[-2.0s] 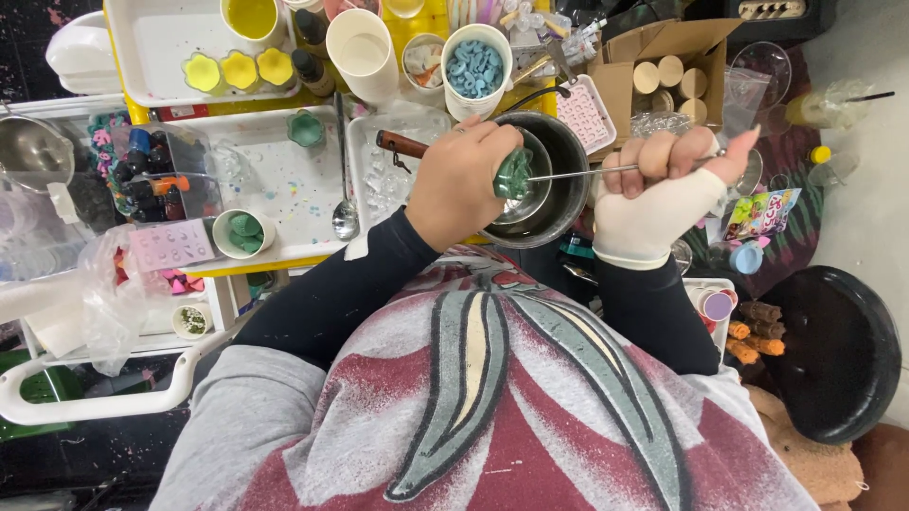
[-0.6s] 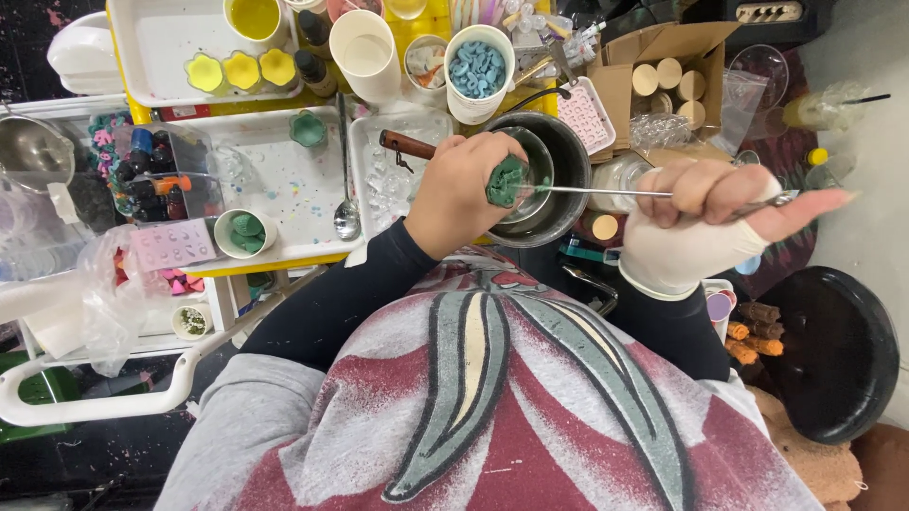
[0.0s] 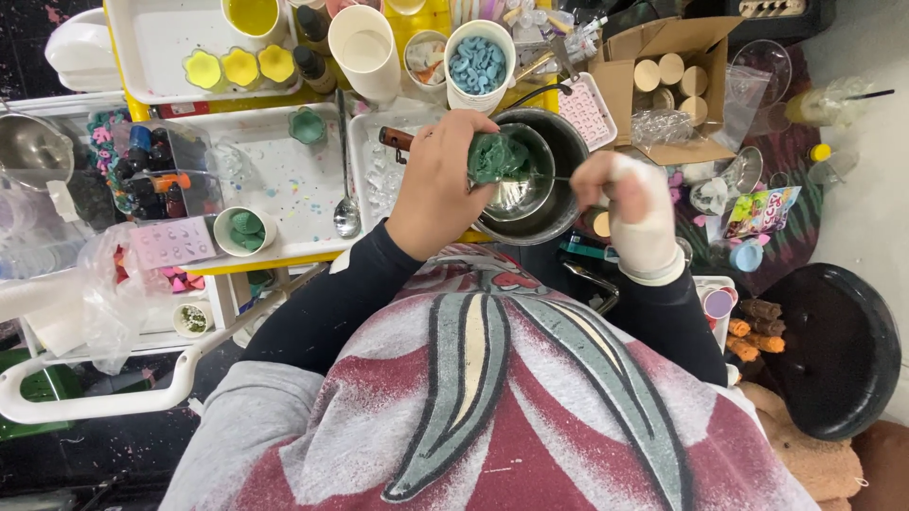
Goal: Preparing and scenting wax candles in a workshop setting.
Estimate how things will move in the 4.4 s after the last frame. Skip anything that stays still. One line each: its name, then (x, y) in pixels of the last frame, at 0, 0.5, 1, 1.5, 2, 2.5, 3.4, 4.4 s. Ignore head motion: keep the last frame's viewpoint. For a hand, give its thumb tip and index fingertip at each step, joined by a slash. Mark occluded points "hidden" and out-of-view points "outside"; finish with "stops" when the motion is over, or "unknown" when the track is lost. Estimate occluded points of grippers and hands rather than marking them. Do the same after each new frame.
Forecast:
long thin metal stirring spoon: (565, 179) (564, 183) (655, 184) (622, 189) (628, 205) (614, 205) (590, 212) (570, 212)
small clear flower-shaped glass: (486, 159) (480, 165) (478, 167) (492, 165) (501, 165) (495, 174) (502, 183) (506, 165)
green wax chunk: (493, 158) (486, 165) (484, 167) (498, 164) (505, 163) (497, 174) (505, 183) (511, 166)
left hand: (492, 179)/(489, 131) (500, 180)/(487, 138) (499, 181)/(495, 145) (524, 184)/(510, 111) (497, 190)/(518, 128) (506, 194)/(513, 146) (499, 192)/(513, 159) (489, 167)/(509, 154)
right hand: (630, 171)/(589, 199) (629, 155)/(595, 171) (827, 226)/(736, 191) (819, 246)/(673, 214) (786, 253)/(669, 239) (773, 243)/(664, 243) (723, 241)/(627, 251) (680, 255)/(598, 254)

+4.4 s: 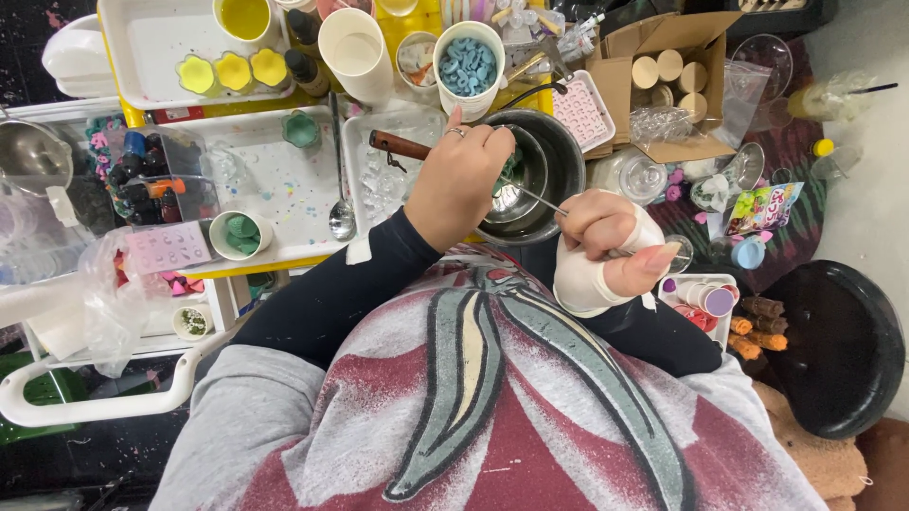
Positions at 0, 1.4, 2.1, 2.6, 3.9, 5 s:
long thin metal stirring spoon: (565, 213) (590, 199) (556, 173) (559, 187) (581, 186) (614, 182)
small clear flower-shaped glass: (500, 166) (450, 173) (279, 189) hidden (241, 157) (241, 157)
green wax chunk: (507, 166) (524, 185) (496, 183) (498, 194) (510, 183) (513, 189)
left hand: (484, 168)/(504, 154) (479, 166)/(458, 141) (319, 200)/(283, 163) (281, 152)/(252, 121) (405, 160)/(399, 142) (508, 212)/(509, 174)
right hand: (676, 256)/(595, 255) (692, 211)/(624, 230) (612, 185)/(577, 192) (628, 198)/(586, 203) (646, 199)/(614, 192) (706, 182)/(658, 177)

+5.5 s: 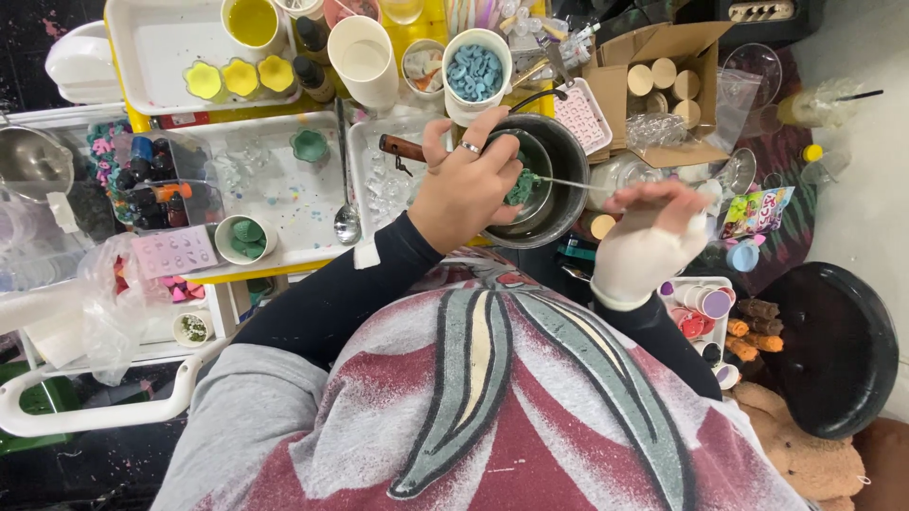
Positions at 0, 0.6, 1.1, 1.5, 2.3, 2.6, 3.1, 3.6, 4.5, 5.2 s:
long thin metal stirring spoon: (608, 189) (621, 196) (604, 188) (598, 178) (624, 164) (657, 169) (596, 242) (578, 239) (589, 187) (530, 251)
small clear flower-shaped glass: (310, 146) (310, 146) (310, 146) (310, 146) (371, 206) (468, 198) (479, 211) (472, 221) (480, 225) (482, 205)
green wax chunk: (520, 186) (504, 192) (489, 182) stops
green wax chunk: (310, 145) (310, 145) (310, 145) (310, 145) (372, 204) (470, 196) (480, 208) (473, 218) (481, 223) (485, 202)
left hand: (515, 209)/(507, 172) (511, 215)/(493, 184) (507, 196)/(477, 168) (334, 163)/(287, 123) (407, 211)/(358, 174) (485, 215)/(475, 163) (504, 219)/(493, 186) (493, 220)/(485, 194) (497, 225)/(499, 203) (491, 197)/(494, 184)
right hand: (704, 206)/(653, 193) (738, 207)/(673, 193) (704, 200)/(652, 189) (696, 196)/(640, 183) (755, 159)/(686, 171) (847, 184)/(740, 193) (746, 285)/(638, 278) (721, 268)/(621, 274) (733, 137)/(652, 200) (586, 336)/(567, 305)

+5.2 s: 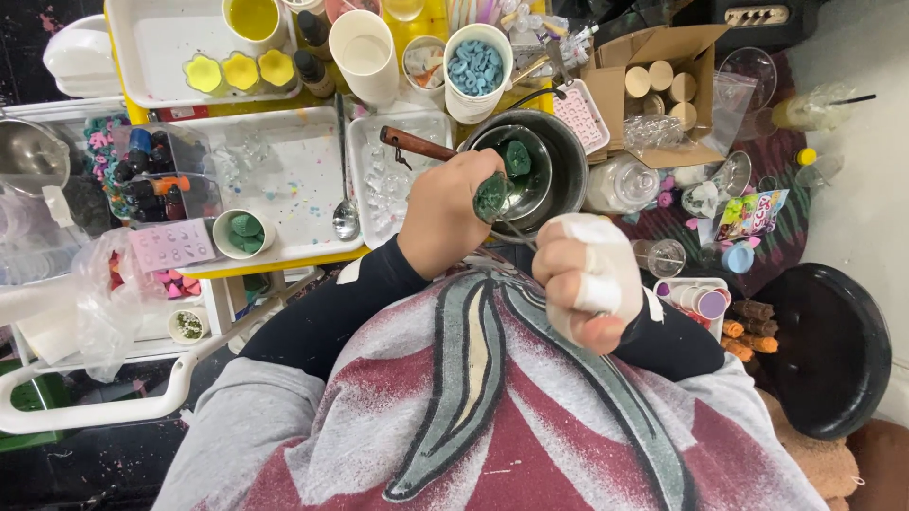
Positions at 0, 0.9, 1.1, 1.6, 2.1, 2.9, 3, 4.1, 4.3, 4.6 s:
long thin metal stirring spoon: (534, 244) (616, 176) (610, 179) (609, 180) (584, 203) (607, 210) (600, 207) (591, 167) (596, 170) (588, 178)
small clear flower-shaped glass: (487, 199) (513, 173) (517, 166) (489, 168) (435, 170) (422, 151) (422, 152) (429, 152) stops
green wax chunk: (490, 196) (519, 173) (522, 167) (493, 168) (436, 170) (424, 151) (424, 152) (430, 152) stops
left hand: (495, 193)/(498, 179) (509, 185)/(528, 145) (505, 164)/(524, 141) (478, 181)/(494, 141) (458, 160)/(437, 144) (439, 152)/(424, 127) (440, 153)/(423, 128) (444, 151)/(429, 128) stops
right hand: (591, 328)/(570, 299) (775, 186)/(672, 202) (750, 183)/(668, 199) (769, 196)/(686, 203) (681, 215)/(634, 232) (713, 214)/(673, 238) (708, 205)/(667, 231) (733, 142)/(664, 181) (728, 164)/(667, 189) (711, 166)/(652, 182)

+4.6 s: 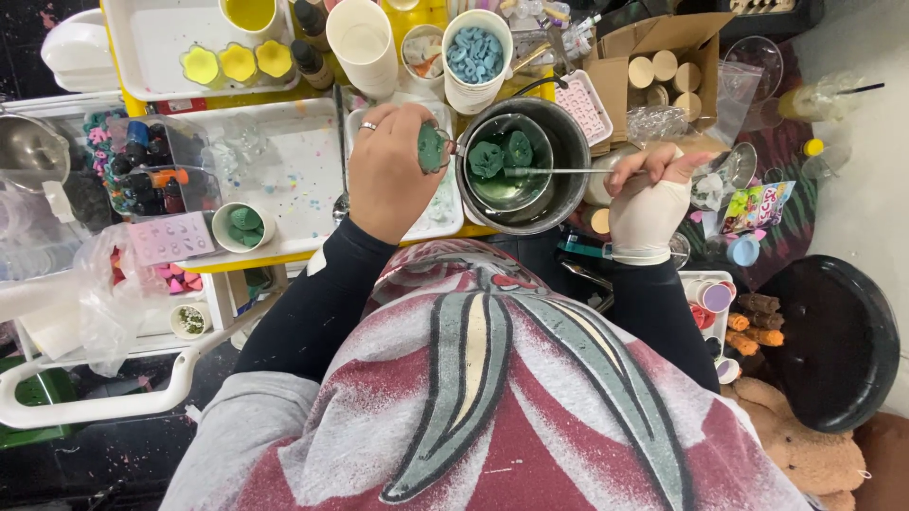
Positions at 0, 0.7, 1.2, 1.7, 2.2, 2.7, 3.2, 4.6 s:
long thin metal stirring spoon: (589, 170) (616, 179) (623, 178) (631, 158) (626, 174) (599, 156) (612, 193) (597, 226)
small clear flower-shaped glass: (429, 148) (434, 149) (434, 149) (435, 149) (435, 149) (433, 147) (432, 146) (473, 197)
green wax chunk: (430, 148) (435, 147) (436, 148) (436, 148) (435, 149) (433, 146) (432, 146) (474, 195)
left hand: (445, 146)/(429, 121) (450, 147)/(432, 121) (451, 147)/(433, 121) (451, 149)/(433, 123) (450, 147)/(432, 123) (450, 147)/(432, 121) (450, 146)/(432, 122) (497, 188)/(482, 165)
right hand: (715, 157)/(655, 174) (734, 160)/(675, 190) (742, 153)/(682, 188) (771, 143)/(701, 178) (761, 143)/(700, 159) (709, 132)/(670, 146) (705, 188)/(687, 201) (822, 279)/(650, 254)

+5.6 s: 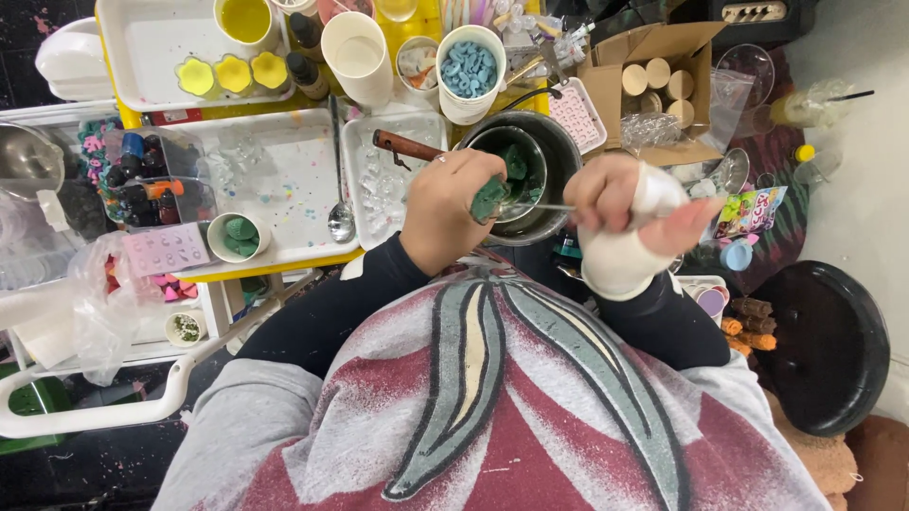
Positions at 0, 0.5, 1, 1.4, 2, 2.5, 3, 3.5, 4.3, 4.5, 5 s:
long thin metal stirring spoon: (575, 209) (600, 163) (637, 182) (588, 198) (578, 206) (577, 207) (573, 181) (576, 183) (587, 188) (576, 176) (604, 175)
small clear flower-shaped glass: (484, 199) (496, 185) (494, 160) (488, 156) (540, 159) (515, 162) (327, 189) (189, 159) (203, 165) stops
green wax chunk: (487, 197) (499, 186) (524, 170) (526, 185) (527, 191) (515, 184) (510, 171) (512, 172) (511, 178) (509, 171) (514, 168)
left hand: (490, 197)/(496, 172) (494, 185)/(511, 158) (495, 158)/(505, 139) (490, 161)/(490, 124) (522, 162)/(531, 162) (510, 149)/(527, 131) (378, 201)/(334, 161) (232, 170)/(185, 133) (277, 160)/(220, 134) (440, 179)/(428, 139) (521, 191)/(510, 143)
right hand: (733, 211)/(623, 235) (766, 123)/(652, 176) (843, 194)/(695, 214) (698, 216)/(623, 228) (649, 217)/(607, 231) (659, 226)/(611, 237) (672, 184)/(627, 198) (675, 182)/(628, 205) (682, 200)/(628, 202) (677, 201)/(628, 191) (709, 197)/(654, 188)

